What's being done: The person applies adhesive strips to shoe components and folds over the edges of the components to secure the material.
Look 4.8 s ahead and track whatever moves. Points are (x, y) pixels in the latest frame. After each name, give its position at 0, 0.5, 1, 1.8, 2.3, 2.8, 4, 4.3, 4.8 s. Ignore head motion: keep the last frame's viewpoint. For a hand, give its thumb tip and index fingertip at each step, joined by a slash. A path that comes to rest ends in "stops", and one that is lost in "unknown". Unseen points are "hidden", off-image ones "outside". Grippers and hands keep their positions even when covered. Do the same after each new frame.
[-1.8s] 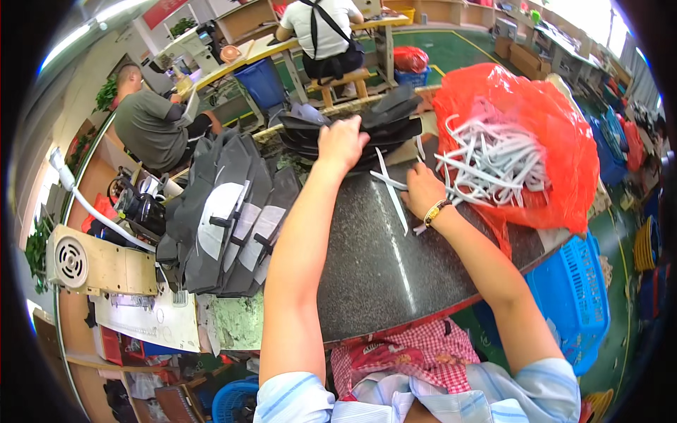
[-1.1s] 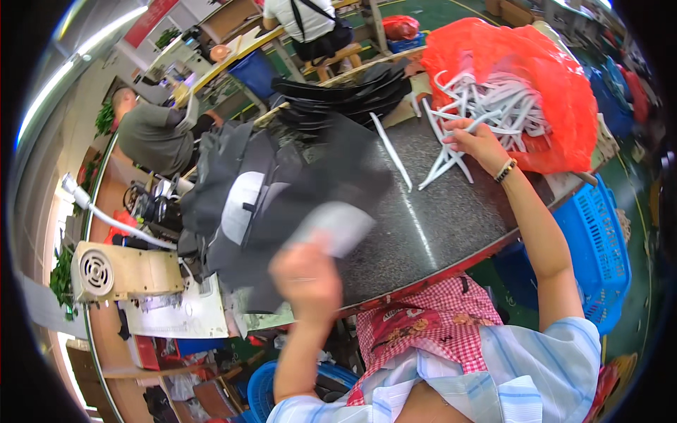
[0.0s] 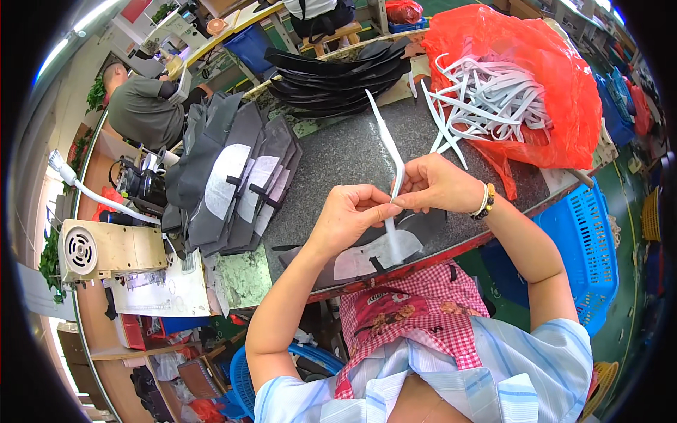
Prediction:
black shoe component with white patch: (370, 241) (370, 241) (370, 241) (370, 241) (370, 241) (364, 242) (368, 246) (368, 250) (362, 264)
white adhesive strip: (397, 190) (395, 196) (413, 200) (400, 241) (374, 249) (365, 251) (362, 248) (361, 250) (330, 261)
white adhesive strip: (392, 205) (399, 208) (393, 203) (314, 140) stops
left hand: (395, 207)/(393, 206) (396, 213)/(399, 210) (364, 198)/(368, 199) (345, 259)/(352, 253) (325, 270)/(322, 269) (374, 276)/(364, 262) (395, 236)/(391, 197) (392, 247)/(390, 234) (393, 268)/(403, 248)
right hand: (395, 201)/(394, 195) (403, 213)/(392, 194) (430, 193)/(414, 186) (405, 244)/(398, 231) (384, 246)/(387, 240) (377, 248)/(385, 238) (440, 244)/(426, 223) (436, 258)/(419, 232) (440, 238)/(418, 217)

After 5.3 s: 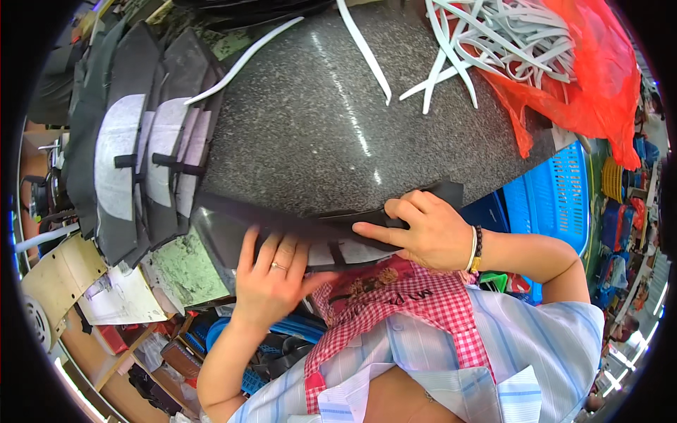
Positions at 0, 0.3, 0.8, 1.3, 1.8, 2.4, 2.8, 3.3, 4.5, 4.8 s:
black shoe component with white patch: (333, 235) (328, 229) (335, 230) (335, 240) (332, 240) (335, 243) (335, 241) (338, 237) (328, 231) (305, 29)
left hand: (320, 271)/(311, 246) (298, 266)/(299, 235) (299, 269)/(275, 234) (241, 215)/(229, 228) (241, 228)/(228, 238) (243, 234)/(228, 245) (239, 231)/(228, 239) (241, 222)/(232, 229) (328, 266)/(334, 244) (265, 129)/(249, 121)
right hand: (396, 257)/(362, 221) (338, 243)/(317, 209) (323, 262)/(295, 234) (322, 283)/(290, 244) (329, 282)/(292, 243) (325, 271)/(292, 242) (324, 272)/(290, 241) (319, 290)/(281, 242) (384, 263)/(355, 241) (434, 44)/(436, 48)

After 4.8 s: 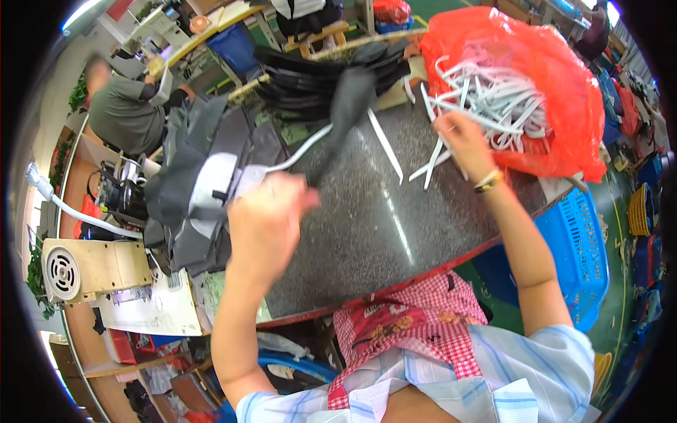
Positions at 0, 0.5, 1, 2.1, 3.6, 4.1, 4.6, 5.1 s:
black shoe component with white patch: (336, 137) (334, 60) hidden hidden hidden hidden hidden hidden
black shoe component with white patch: (206, 191) (206, 191) (315, 223) (360, 258) (367, 258) (364, 266) stops
white adhesive strip: (385, 144) (377, 139) (432, 124) (371, 265) (363, 260) (334, 271) (345, 266) (328, 264)
left hand: (314, 194)/(306, 189) (274, 129)/(254, 99) (310, 258)/(311, 234) (322, 287)/(319, 291) (396, 253)/(385, 226) (400, 269)/(406, 245) (343, 294)/(349, 271) (328, 300)/(320, 269)
right hand: (423, 136)/(428, 138) (377, 154)/(383, 145) (439, 121)/(429, 110) (385, 260)/(388, 254) (436, 253)/(422, 234) (455, 239)/(424, 231) (418, 275)/(392, 260) (352, 274)/(344, 252)

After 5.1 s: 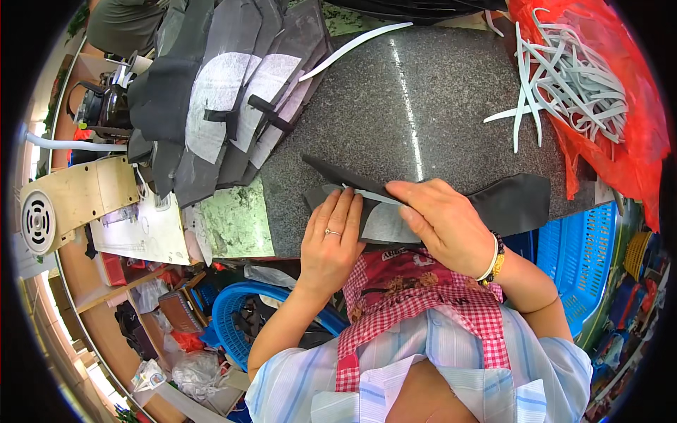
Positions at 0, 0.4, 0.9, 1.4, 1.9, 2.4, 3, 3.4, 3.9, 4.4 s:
black shoe component with white patch: (413, 209) (418, 221) (414, 223) (420, 210) (420, 212) (453, 190) hidden hidden hidden hidden
stack of folded black shoe components: (413, 8) (413, 8) (413, 8) (413, 8) (413, 8) (413, 8) outside outside hidden (565, 255)
left hand: (356, 237)/(358, 198) (338, 184)/(323, 188) (322, 185)/(311, 174) (382, 243)/(397, 215) (389, 231)/(401, 214) (283, 206)/(281, 188) outside outside (626, 300)/(637, 259) (479, 219)/(514, 163)
right hand: (404, 218)/(398, 186) (396, 255)/(383, 222) (394, 273)/(372, 223) (431, 251)/(418, 228) (444, 236)/(437, 227) (494, 186)/(480, 173) (402, 22)/outside outside unknown

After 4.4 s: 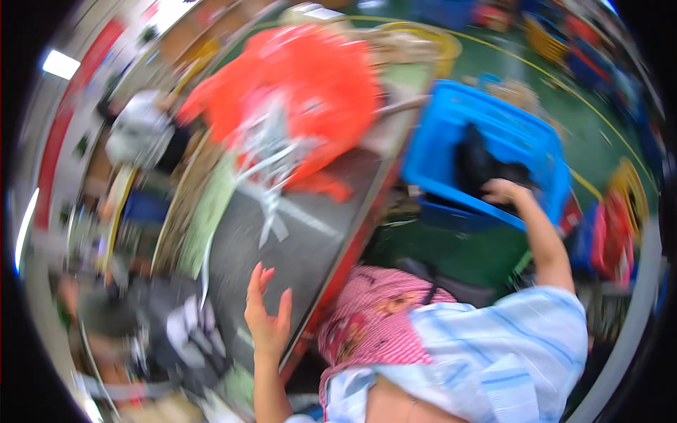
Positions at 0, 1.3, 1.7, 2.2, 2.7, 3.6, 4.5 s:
black shoe component with white patch: (180, 336) (251, 287) (253, 290) (287, 304) (287, 304) (294, 301) (297, 312)
white adhesive strip: (205, 270) (260, 265) (264, 301) (288, 304) (293, 305) (293, 302) (279, 326)
left hand: (288, 292)/(257, 263) (277, 302)/(260, 291) (279, 306)/(274, 298) (279, 335)/(274, 334) (284, 334)/(279, 333) (324, 316)/(309, 303) (323, 301)/(317, 283)
right hand: (485, 199)/(487, 193) (287, 205)/(283, 219) (285, 268)/(291, 277) (292, 302)/(291, 301) (301, 301)/(300, 295) (325, 266)/(319, 251) (339, 251)/(316, 253)

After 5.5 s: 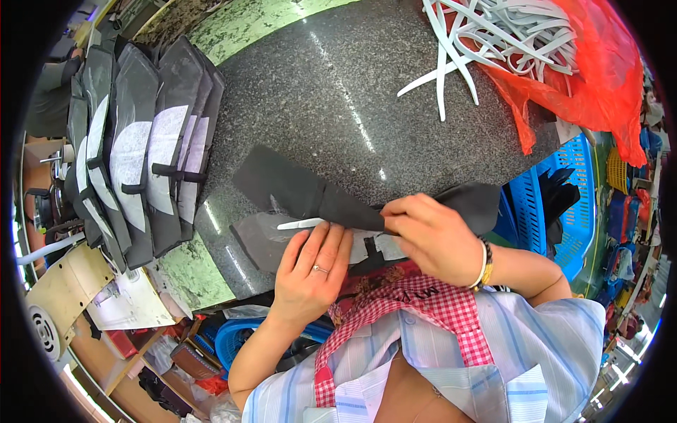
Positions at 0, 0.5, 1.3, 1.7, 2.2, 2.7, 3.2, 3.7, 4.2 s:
black shoe component with white patch: (358, 217) (347, 214) (362, 221) (359, 225) (351, 232) (359, 232) (362, 235) (363, 238) (382, 228)
white adhesive strip: (305, 223) (344, 224) (321, 225) (304, 228) (318, 225) (315, 224) hidden hidden hidden
left hand: (336, 260)/(347, 235) (372, 259)/(383, 226) (383, 262)/(379, 226) (342, 265)/(345, 235) (297, 246)/(296, 226) (290, 250)/(291, 223) (320, 264)/(298, 237) (262, 223)/(246, 237) (282, 234)/(274, 217)
right hand: (399, 242)/(381, 219) (387, 189)/(396, 188) (401, 236)/(384, 214) (388, 251)/(369, 221) (350, 237)/(339, 208) (346, 236)/(334, 214) (353, 262)/(321, 238) (341, 271)/(323, 241) (341, 269)/(314, 234)

